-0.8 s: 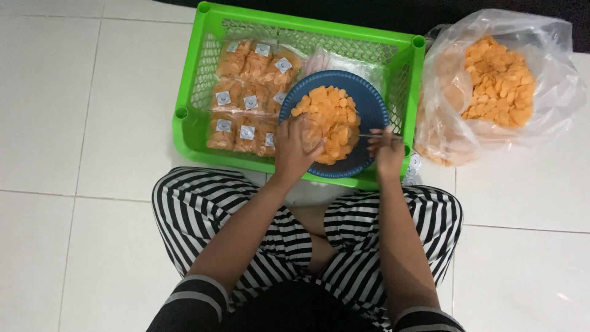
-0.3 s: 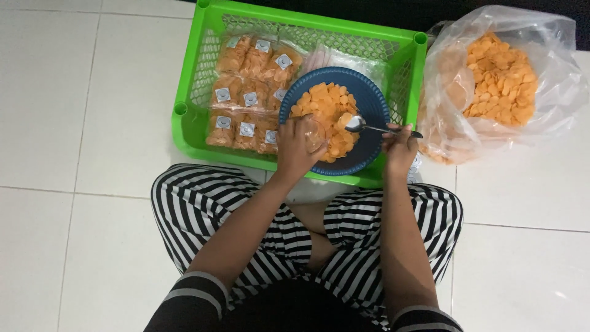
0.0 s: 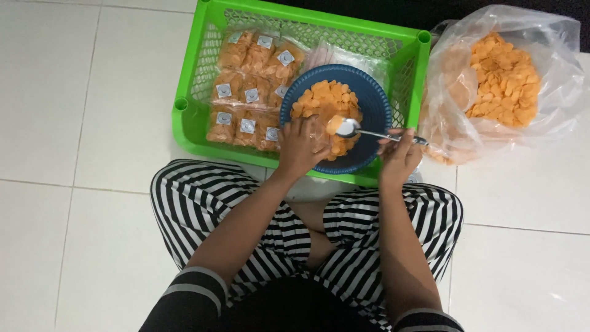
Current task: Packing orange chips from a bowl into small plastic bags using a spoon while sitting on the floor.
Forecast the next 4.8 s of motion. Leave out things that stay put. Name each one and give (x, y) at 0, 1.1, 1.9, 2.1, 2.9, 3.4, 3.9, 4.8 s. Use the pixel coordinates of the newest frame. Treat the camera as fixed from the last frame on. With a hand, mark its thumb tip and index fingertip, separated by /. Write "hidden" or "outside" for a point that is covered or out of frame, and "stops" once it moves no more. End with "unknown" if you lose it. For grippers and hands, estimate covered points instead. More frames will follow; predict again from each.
metal spoon: (376, 135) (368, 136) (378, 128) (367, 135) (369, 128) (366, 134) (371, 130) (363, 135)
left hand: (327, 148)/(315, 115) (325, 134)/(303, 118) (327, 143)/(309, 118) (328, 141)/(310, 119) (326, 134)/(308, 119) (325, 133)/(306, 119) (323, 141)/(306, 119) (322, 132)/(303, 116)
right hand: (414, 130)/(389, 131) (382, 127)/(365, 132) (414, 128)/(391, 126) (398, 132)/(375, 132) (383, 127)/(373, 129) (388, 129)/(373, 131) (404, 128)/(382, 128) (372, 125)/(359, 128)

